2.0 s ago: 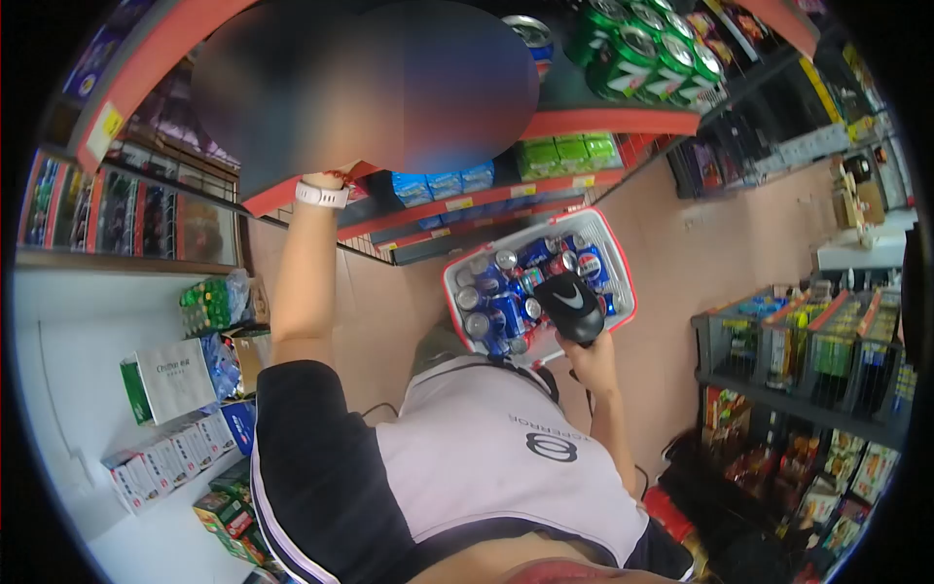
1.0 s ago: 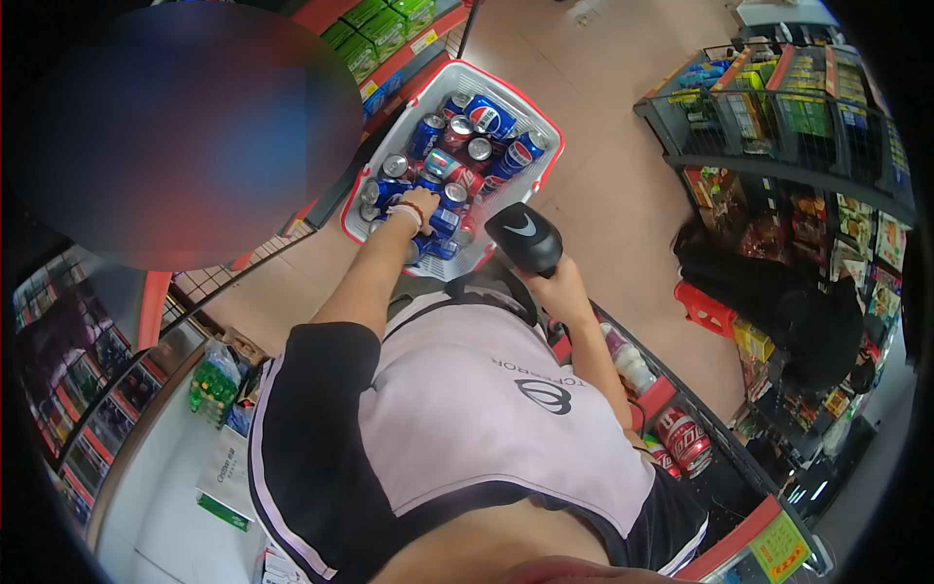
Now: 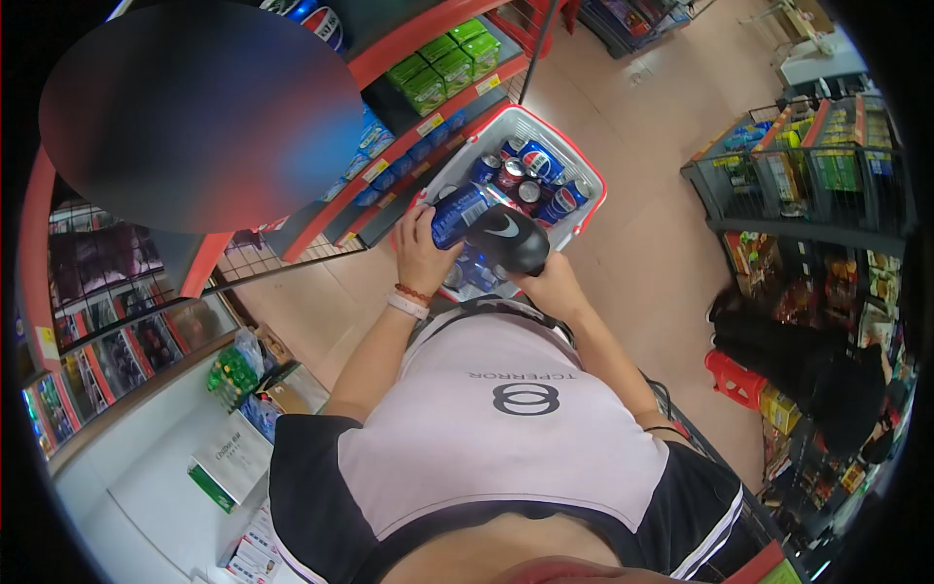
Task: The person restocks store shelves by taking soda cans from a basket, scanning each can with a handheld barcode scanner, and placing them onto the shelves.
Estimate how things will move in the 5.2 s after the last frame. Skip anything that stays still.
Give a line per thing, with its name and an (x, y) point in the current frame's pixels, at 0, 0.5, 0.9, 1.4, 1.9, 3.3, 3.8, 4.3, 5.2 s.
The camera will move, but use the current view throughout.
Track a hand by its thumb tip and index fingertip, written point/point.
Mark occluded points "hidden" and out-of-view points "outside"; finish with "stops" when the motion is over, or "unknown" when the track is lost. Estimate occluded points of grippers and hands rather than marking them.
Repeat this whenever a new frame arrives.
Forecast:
black handheld barcode scanner: (508, 239) (524, 220) (514, 240) (552, 244) (548, 249) (558, 266) (523, 247) (519, 243) (516, 244)
blue Pepsi can: (458, 215) (198, 269) (161, 36) (245, 15) (261, 4) stops
blue Pepsi can: hidden hidden hidden (437, 221) (437, 221) (458, 218) (479, 215) (458, 225) (146, 88)
left hand: (457, 241)/(432, 208) (225, 211)/(162, 231) (198, 25)/(157, 20) outside outside (439, 240)/(446, 211) (456, 239)/(477, 223) (446, 254)/(456, 235) (148, 88)/(111, 93)
right hand: (509, 276)/(511, 255) (522, 253)/(522, 241) (512, 273)/(514, 254) (543, 275)/(547, 262) (541, 279)/(545, 264) (551, 291)/(561, 276) (524, 282)/(530, 256) (520, 280)/(524, 254) (518, 276)/(523, 259)

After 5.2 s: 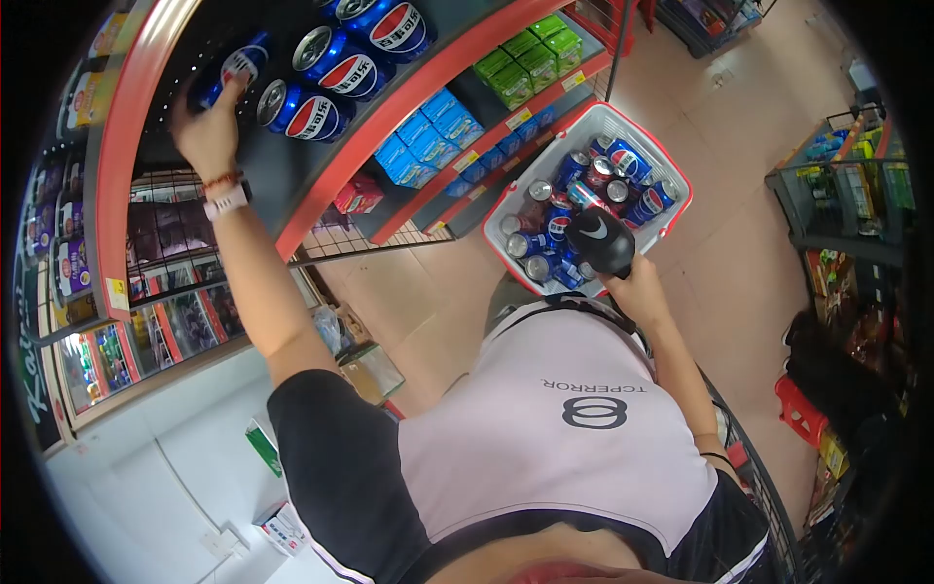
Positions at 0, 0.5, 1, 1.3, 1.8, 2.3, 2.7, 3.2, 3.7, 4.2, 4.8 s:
black handheld barcode scanner: (601, 239) (619, 247) (617, 248) (619, 249) (646, 272) (637, 266) (610, 235) (608, 227) (587, 244) (604, 248) (605, 250)
blue Pepsi can: (231, 74) (293, 46) (296, 38) hidden hidden hidden (298, 36) stops
blue Pepsi can: (525, 245) (525, 245) (525, 245) (525, 245) (544, 238) (540, 219) (559, 193) (469, 195) (223, 159) (260, 97) (263, 87)
left hand: (233, 74)/(191, 78) (310, 33)/(304, 24) (301, 12)/(302, 24) (299, 15)/(277, 8) (549, 255)/(544, 226) (540, 232)/(529, 207) (558, 216)/(545, 175) (477, 224)/(441, 181) (213, 160)/(204, 159) (272, 68)/(271, 72) (256, 51)/(269, 54)
right hand: (602, 271)/(608, 255) (614, 276)/(625, 252) (615, 276)/(623, 257) (620, 277)/(627, 259) (639, 298)/(653, 284) (631, 288)/(644, 277) (610, 270)/(618, 249) (602, 260)/(608, 236) (590, 277)/(596, 254) (601, 279)/(611, 254) (604, 282)/(612, 258)

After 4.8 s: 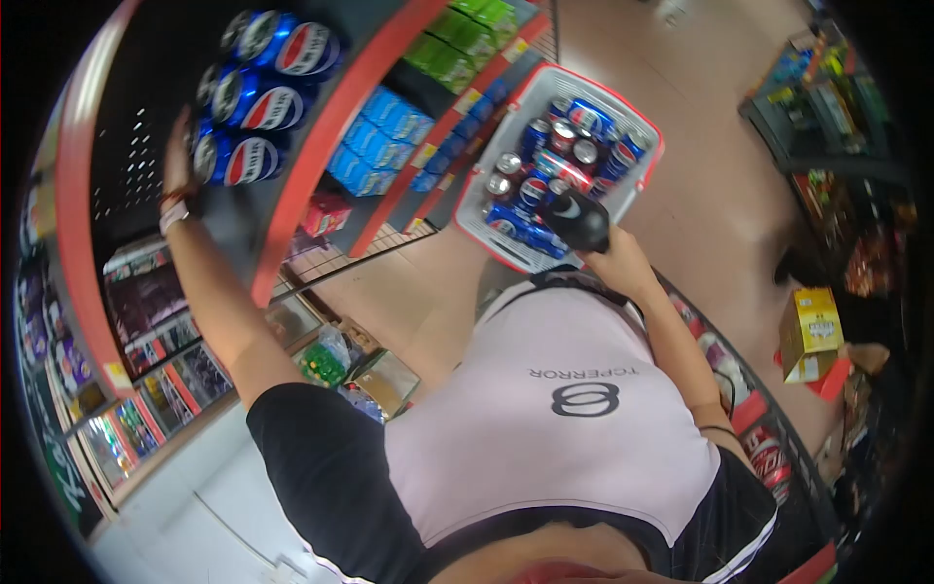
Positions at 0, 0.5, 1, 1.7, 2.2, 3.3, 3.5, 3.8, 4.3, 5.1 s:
black handheld barcode scanner: (576, 219) (601, 222) (624, 238) (596, 257) (574, 251) (473, 277) (426, 278) (398, 273) (396, 246) (479, 259)
blue Pepsi can: (505, 220) (505, 220) (505, 220) (511, 220) (528, 202) (420, 251) (394, 247) (377, 250) (256, 304) (154, 170)
left hand: (183, 110)/(199, 107) (162, 220)/(160, 194) (498, 224)/(508, 209) (497, 229)/(512, 205) (527, 220)/(516, 188) (429, 274)/(400, 250) (399, 269)/(373, 253) (381, 275)/(363, 260) (274, 313)/(228, 325) (146, 163)/(155, 132)
right hand: (582, 252)/(587, 225) (600, 251)/(610, 227) (620, 264)/(632, 244) (583, 276)/(600, 266) (567, 279)/(579, 259) (476, 315)/(484, 288) (431, 310)/(432, 290) (407, 310)/(407, 281) (403, 287)/(402, 269) (473, 295)/(480, 281)

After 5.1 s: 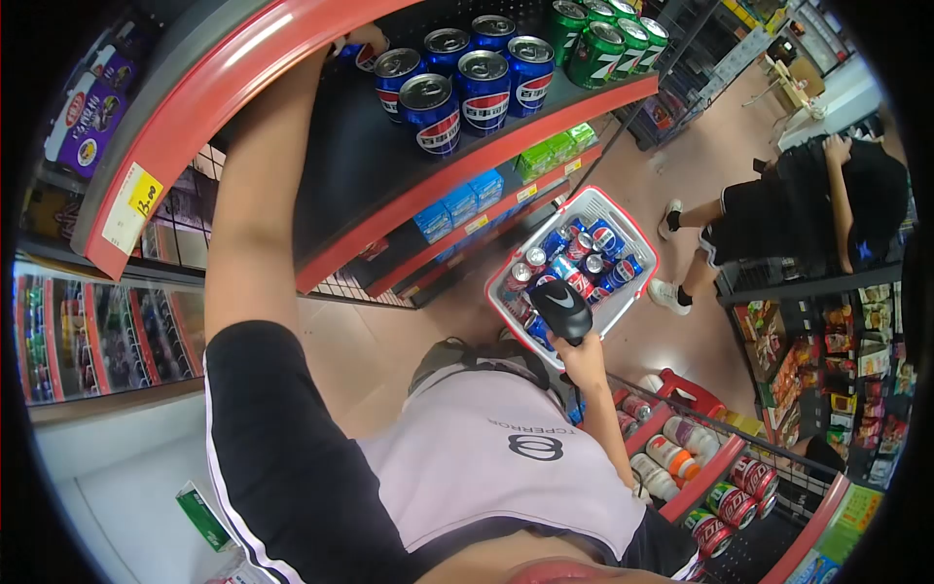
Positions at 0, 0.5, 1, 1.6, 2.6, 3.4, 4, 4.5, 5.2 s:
black handheld barcode scanner: (562, 310) (560, 316) (572, 324) (605, 350) (617, 343) (602, 308) (621, 298) (600, 303) (586, 321)
blue Pepsi can: (359, 53) (377, 48) hidden hidden hidden (383, 42) stops
blue Pepsi can: (540, 333) hidden hidden (543, 332) (530, 325) (535, 276) (534, 269) (358, 185) (417, 9)
left hand: (387, 35)/(387, 24) (403, 15)/(387, 14) (383, 24)/(380, 2) (542, 322)/(534, 310) (542, 328)/(534, 300) (550, 275)/(535, 258) (549, 271)/(532, 251) (327, 208)/(339, 165) outside
right hand: (550, 339)/(554, 330) (552, 340)/(556, 336) (565, 350)/(572, 339) (594, 364)/(603, 359) (609, 357)/(616, 352) (596, 331)/(598, 324) (611, 323)/(613, 312) (594, 329)/(593, 323) (576, 347)/(579, 340)

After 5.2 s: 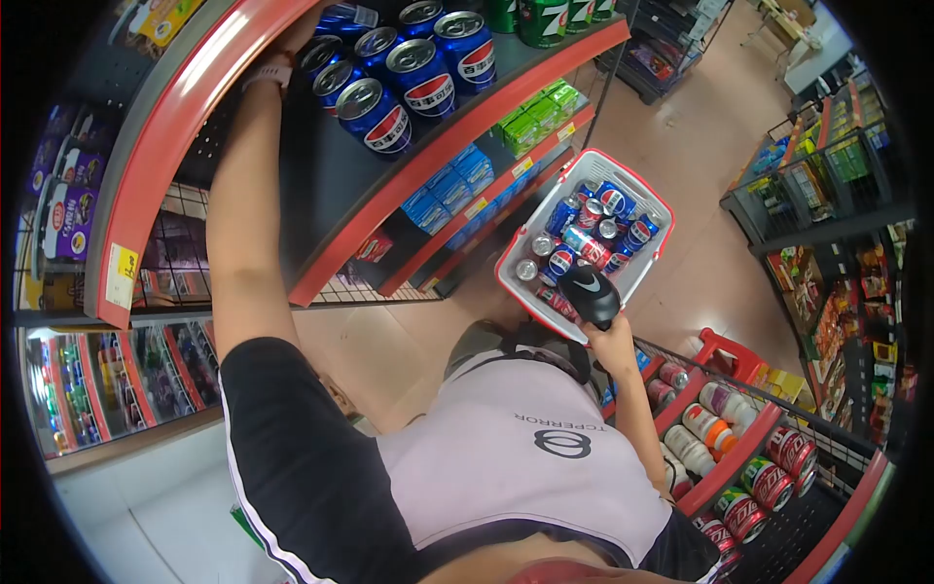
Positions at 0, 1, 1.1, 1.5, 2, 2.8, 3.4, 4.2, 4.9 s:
black handheld barcode scanner: (590, 293) (594, 297) (592, 297) (592, 299) (609, 292) (655, 311) (610, 284) (564, 301) (562, 305)
blue Pepsi can: (344, 19) (365, 26) hidden hidden hidden hidden hidden hidden hidden
blue Pepsi can: (614, 200) (614, 200) (614, 200) (614, 200) (614, 200) (617, 203) (573, 249) (457, 278) (394, 30)
left hand: (302, 5)/(296, 0) (367, 29)/(378, 22) (367, 27)/(371, 20) (372, 14)/(356, 8) (601, 182)/(590, 177) (617, 202)/(600, 184) (568, 275)/(559, 233) (463, 308)/(427, 265) outside
right hand: (582, 323)/(585, 314) (585, 322)/(595, 315) (584, 322)/(594, 314) (585, 325)/(594, 313) (605, 313)/(613, 303) (647, 322)/(655, 317) (604, 309)/(605, 299) (557, 335)/(559, 319) (555, 334)/(560, 322)

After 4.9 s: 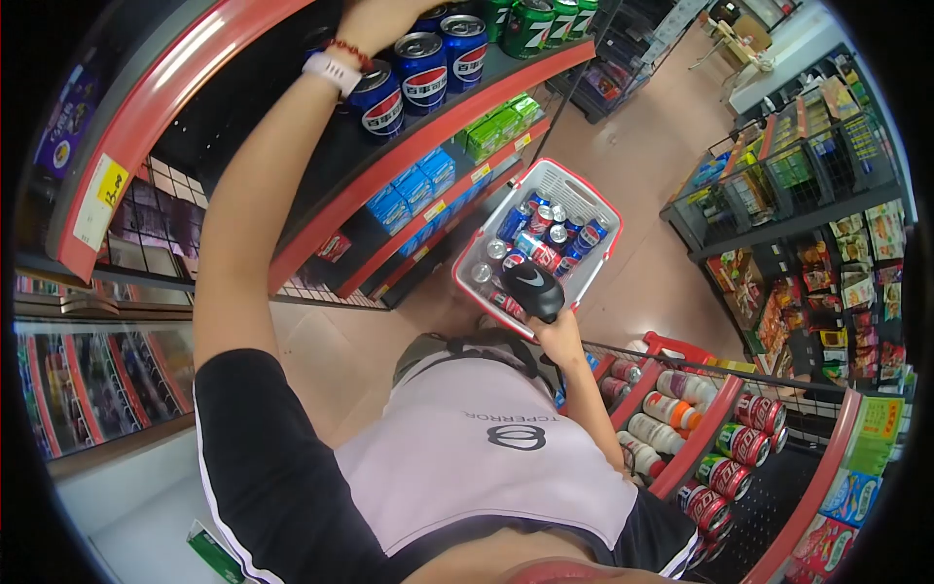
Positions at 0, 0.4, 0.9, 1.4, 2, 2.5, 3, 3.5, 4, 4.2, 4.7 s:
black handheld barcode scanner: (533, 291) (578, 286) (576, 278) (570, 282) (574, 302) (600, 340) (597, 330) (575, 285) (531, 274) (532, 269) (514, 270)
blue Pepsi can: (428, 13) (401, 1) hidden hidden hidden hidden hidden hidden hidden hidden hidden
blue Pepsi can: (512, 267) (512, 267) (512, 267) (512, 267) (512, 267) (507, 272) (522, 263) (517, 251) (471, 257) (452, 258) (276, 144)
left hand: outside outside outside outside (550, 257)/(552, 233) (528, 263)/(510, 245) (528, 269)/(521, 248) (501, 274)/(509, 243) (459, 292)/(458, 259) (445, 295)/(434, 260) (280, 167)/(228, 147)
right hand: (528, 318)/(531, 308) (568, 307)/(571, 307) (570, 297)/(571, 301) (562, 302)/(568, 294) (569, 319)/(575, 311) (593, 349)/(602, 346) (591, 341)/(598, 335) (570, 307)/(573, 300) (531, 305)/(532, 289) (530, 302)/(530, 287) (513, 298)/(514, 287)

